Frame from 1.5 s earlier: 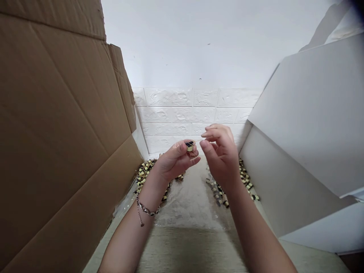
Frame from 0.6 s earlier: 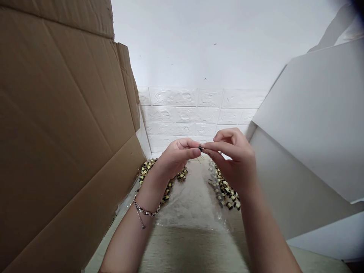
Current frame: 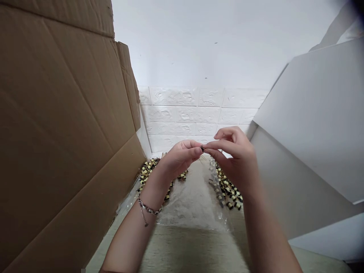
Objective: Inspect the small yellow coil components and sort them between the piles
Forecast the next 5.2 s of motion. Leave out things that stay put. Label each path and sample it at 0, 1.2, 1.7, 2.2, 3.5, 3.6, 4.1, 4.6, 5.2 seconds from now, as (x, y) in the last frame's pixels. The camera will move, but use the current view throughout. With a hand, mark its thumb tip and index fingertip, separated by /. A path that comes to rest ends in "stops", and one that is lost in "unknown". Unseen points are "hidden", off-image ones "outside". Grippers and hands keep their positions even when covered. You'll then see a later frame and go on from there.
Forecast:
small yellow and black coil component: (202, 149) (199, 141) (198, 140) (197, 140) (197, 142) (197, 142) (198, 142) (197, 140) (194, 139)
left hand: (203, 149)/(203, 150) (203, 146)/(198, 138) (204, 146)/(199, 138) (203, 145)/(200, 139) (204, 145)/(198, 141) (203, 144)/(198, 141) (204, 144)/(199, 141) (204, 144)/(197, 140) (202, 142)/(195, 140)
right hand: (208, 148)/(205, 149) (217, 137)/(210, 139) (212, 142)/(208, 146) (214, 142)/(212, 146) (214, 144)/(212, 146) (214, 144)/(212, 145) (212, 143)/(211, 146) (211, 144)/(210, 148) (219, 140)/(215, 143)

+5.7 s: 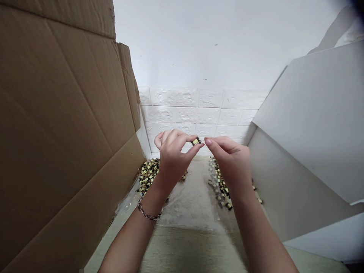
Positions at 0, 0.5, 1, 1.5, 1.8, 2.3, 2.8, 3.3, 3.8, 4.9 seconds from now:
left hand: (202, 143)/(196, 142) (203, 144)/(197, 142) (208, 148)/(201, 143) (209, 147)/(201, 144) (207, 147)/(201, 143) (204, 145)/(198, 142) (204, 145)/(198, 142) (204, 145)/(198, 142) (207, 146)/(200, 144) (199, 148)/(195, 149)
right hand: (208, 141)/(203, 142) (209, 141)/(205, 148) (210, 139)/(210, 146) (210, 139)/(210, 145) (211, 138)/(212, 143) (210, 137)/(206, 141) (209, 138)/(206, 144) (209, 139)/(209, 146) (210, 139)/(210, 147) (203, 144)/(202, 149)

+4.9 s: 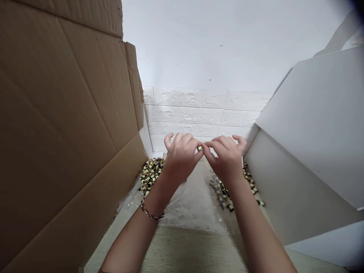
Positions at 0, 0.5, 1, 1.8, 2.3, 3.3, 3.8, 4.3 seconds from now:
small yellow and black coil component: (200, 148) (196, 147) (207, 147) (208, 149) (200, 143) (208, 144) (204, 142) (202, 142)
left hand: (203, 149)/(199, 149) (199, 148)/(197, 149) (208, 150)/(206, 148) (209, 151)/(209, 152) (207, 148)/(201, 143) (203, 148)/(206, 144) (203, 145)/(202, 143) (206, 144)/(203, 141)
right hand: (207, 145)/(206, 149) (199, 149)/(199, 152) (217, 149)/(217, 147) (213, 152)/(209, 153) (214, 146)/(209, 148) (206, 146)/(202, 161) (207, 151)/(206, 161) (217, 149)/(218, 157)

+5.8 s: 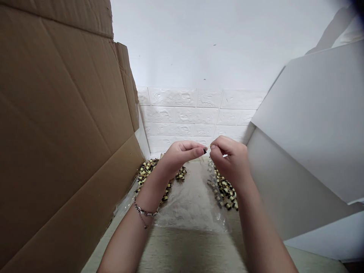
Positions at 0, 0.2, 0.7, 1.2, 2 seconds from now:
small yellow and black coil component: (205, 150) (205, 152) (206, 155) (204, 152) (198, 147)
left hand: (205, 150)/(207, 150) (206, 154)/(208, 153) (206, 156)/(208, 155) (204, 153)/(207, 152) (199, 143)/(202, 149)
right hand: (215, 147)/(215, 157) (215, 148)/(214, 157) (212, 150)/(212, 159) (212, 153)/(214, 161) (206, 148)/(200, 147)

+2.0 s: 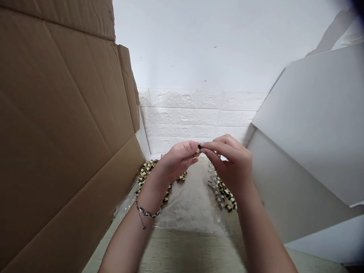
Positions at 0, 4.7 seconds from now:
small yellow and black coil component: (198, 149) (185, 157)
left hand: (199, 144)/(202, 150) (185, 159)/(181, 154)

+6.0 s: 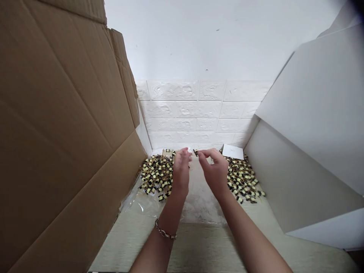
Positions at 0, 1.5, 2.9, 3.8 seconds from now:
small yellow and black coil component: (196, 152) (197, 156) (201, 160) hidden
left hand: (187, 151)/(189, 149) (194, 157)/(197, 152) (200, 158)/(202, 161) (201, 163)/(203, 158)
right hand: (200, 153)/(198, 156) (204, 159)/(200, 155) (205, 160)/(203, 161) (237, 159)/(236, 164)

